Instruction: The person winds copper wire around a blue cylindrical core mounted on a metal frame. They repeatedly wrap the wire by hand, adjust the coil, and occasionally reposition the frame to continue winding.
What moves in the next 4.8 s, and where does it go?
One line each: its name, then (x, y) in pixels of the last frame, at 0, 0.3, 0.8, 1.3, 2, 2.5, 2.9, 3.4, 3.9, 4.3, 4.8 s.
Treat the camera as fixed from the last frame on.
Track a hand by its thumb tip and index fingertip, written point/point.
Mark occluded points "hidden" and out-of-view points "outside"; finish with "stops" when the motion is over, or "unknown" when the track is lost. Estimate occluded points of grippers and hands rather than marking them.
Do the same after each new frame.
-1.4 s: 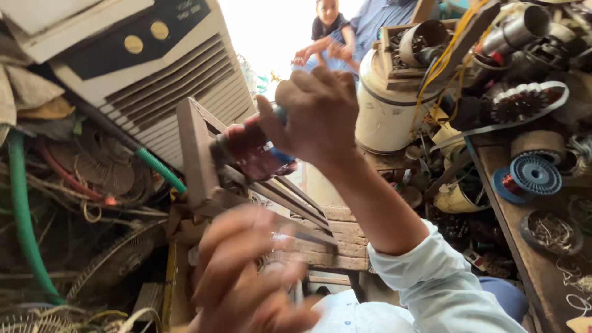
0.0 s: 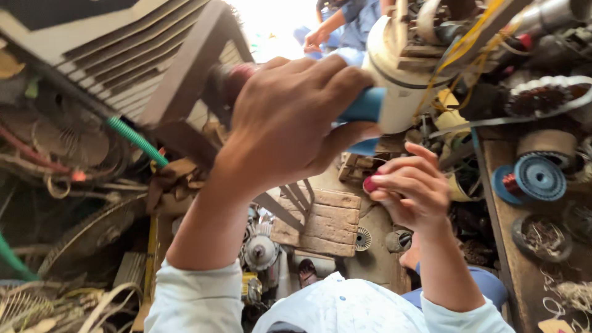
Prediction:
blue and red cylindrical winding core: (356, 113) (368, 120) (409, 155) (402, 165) (444, 161) (455, 189) (454, 187) (445, 204) (450, 224) (454, 230) (453, 234)
thin copper wire: hidden hidden (432, 167) (395, 156) (474, 166) (509, 206) (496, 196) (485, 216) (481, 246) (471, 242) (465, 234)
left hand: (382, 132)/(362, 83) (393, 143)/(377, 84) (399, 151)/(413, 94) (408, 171)/(404, 131) (421, 154)/(436, 125) (427, 189)/(447, 153) (433, 185)/(453, 151) (423, 197)/(439, 178) (430, 214)/(441, 199) (431, 223)/(451, 200) (435, 228)/(460, 198)
right hand: (373, 189)/(380, 181) (402, 212)/(413, 205) (412, 115)/(411, 116) (348, 237)/(346, 243) (402, 259)/(404, 258) (426, 254)/(430, 256) (407, 250)/(404, 252) (434, 245)/(435, 245) (453, 204)/(476, 195) (483, 210)/(477, 216) (453, 200)/(468, 194)

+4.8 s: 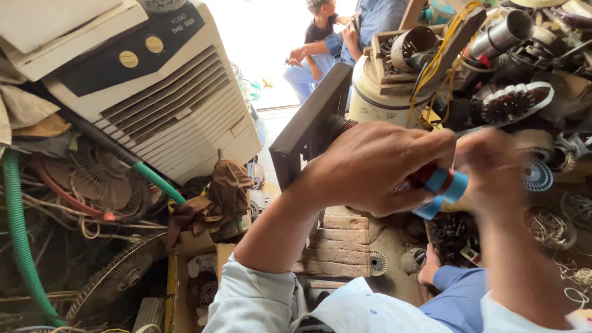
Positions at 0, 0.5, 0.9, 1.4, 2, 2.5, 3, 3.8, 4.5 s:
blue and red cylindrical winding core: (438, 187) (459, 178) (478, 182) (456, 188) (436, 177) (443, 191) (445, 196) (432, 178) (426, 170)
thin copper wire: (446, 182) (464, 174) (464, 184) (463, 182) (445, 171) (449, 186) (452, 191) (437, 174) (432, 168)
left hand: (425, 189)/(436, 156) (452, 179)/(471, 144) (474, 174)/(493, 147) (448, 184)/(478, 145) (445, 197)/(457, 158) (443, 214)/(462, 171) (445, 217)/(469, 175) (437, 200)/(445, 157) (431, 188)/(439, 148)
right hand: (444, 183)/(455, 175) (452, 171)/(454, 169) (455, 156)/(461, 148) (445, 156)/(455, 144) (408, 176)/(406, 178) (433, 181)/(423, 173) (413, 206)/(416, 179) (321, 234)/(314, 211) (442, 186)/(396, 167)

